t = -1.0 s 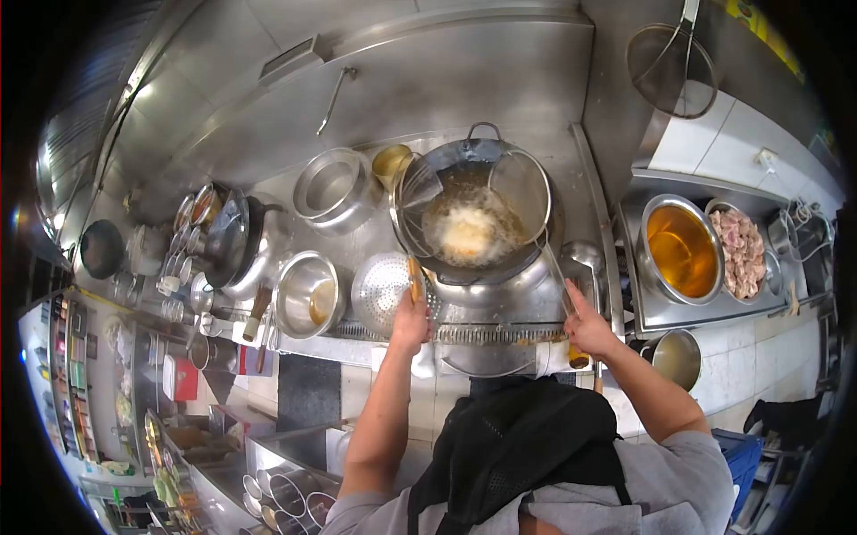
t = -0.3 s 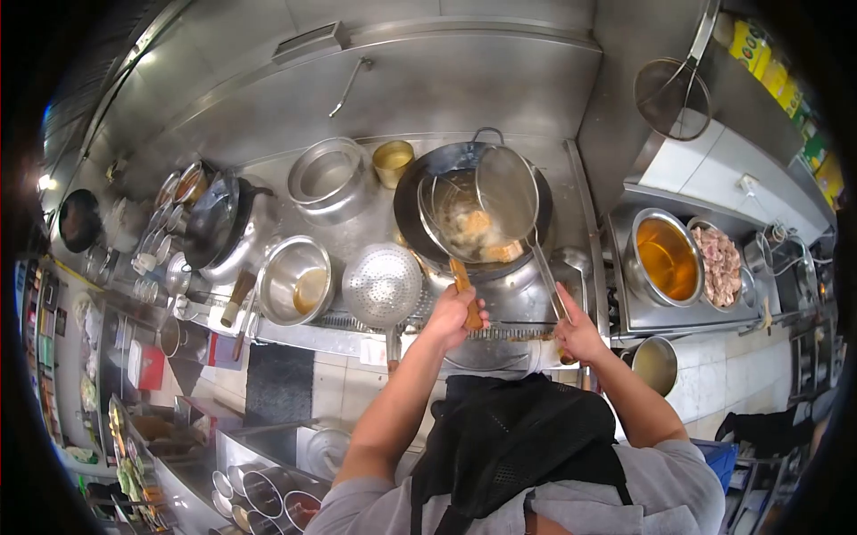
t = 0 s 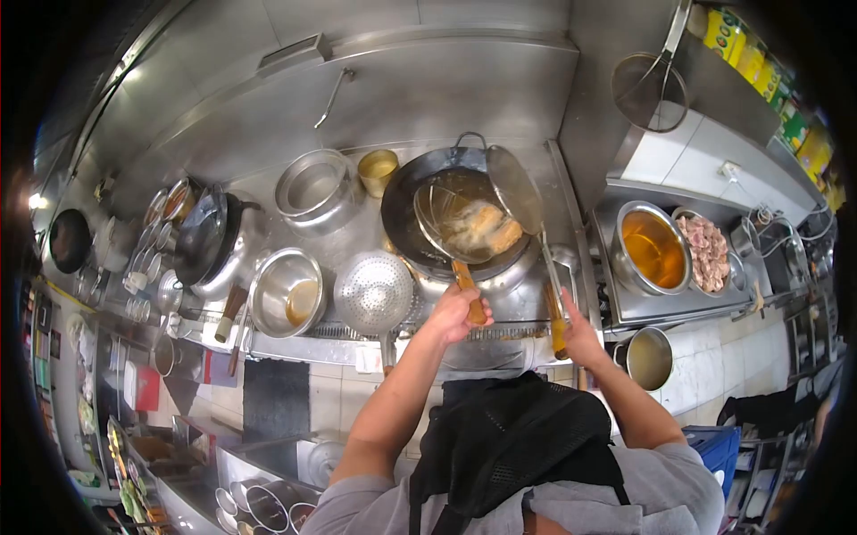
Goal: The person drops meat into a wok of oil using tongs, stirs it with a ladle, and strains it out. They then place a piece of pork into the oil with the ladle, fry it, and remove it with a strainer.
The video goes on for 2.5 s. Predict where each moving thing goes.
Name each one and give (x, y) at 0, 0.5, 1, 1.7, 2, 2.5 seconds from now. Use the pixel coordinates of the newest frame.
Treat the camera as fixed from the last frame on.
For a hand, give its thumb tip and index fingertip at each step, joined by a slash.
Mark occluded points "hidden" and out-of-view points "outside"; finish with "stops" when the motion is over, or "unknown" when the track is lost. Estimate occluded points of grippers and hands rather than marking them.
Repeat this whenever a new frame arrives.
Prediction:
wire spider strainer with wooden handle: (455, 222) (470, 224) (448, 206) (256, 290) (246, 296) (211, 291)
fine mesh skimmer with metal handle: (514, 190) (504, 177) (519, 143) (491, 157) (425, 141) (294, 126)
fried pork pieces: (491, 227) (490, 221) (467, 197) (268, 278) (277, 304) (277, 304)
left hand: (478, 291)/(476, 287) (494, 284)/(494, 283) (454, 287)/(457, 278) (302, 362)/(292, 344) (295, 372)/(269, 354) (283, 383)/(263, 365)
right hand: (569, 330)/(564, 289) (566, 312)/(559, 272) (575, 309)/(576, 263) (556, 297)/(559, 266) (524, 263)/(518, 230) (373, 185)/(363, 164)

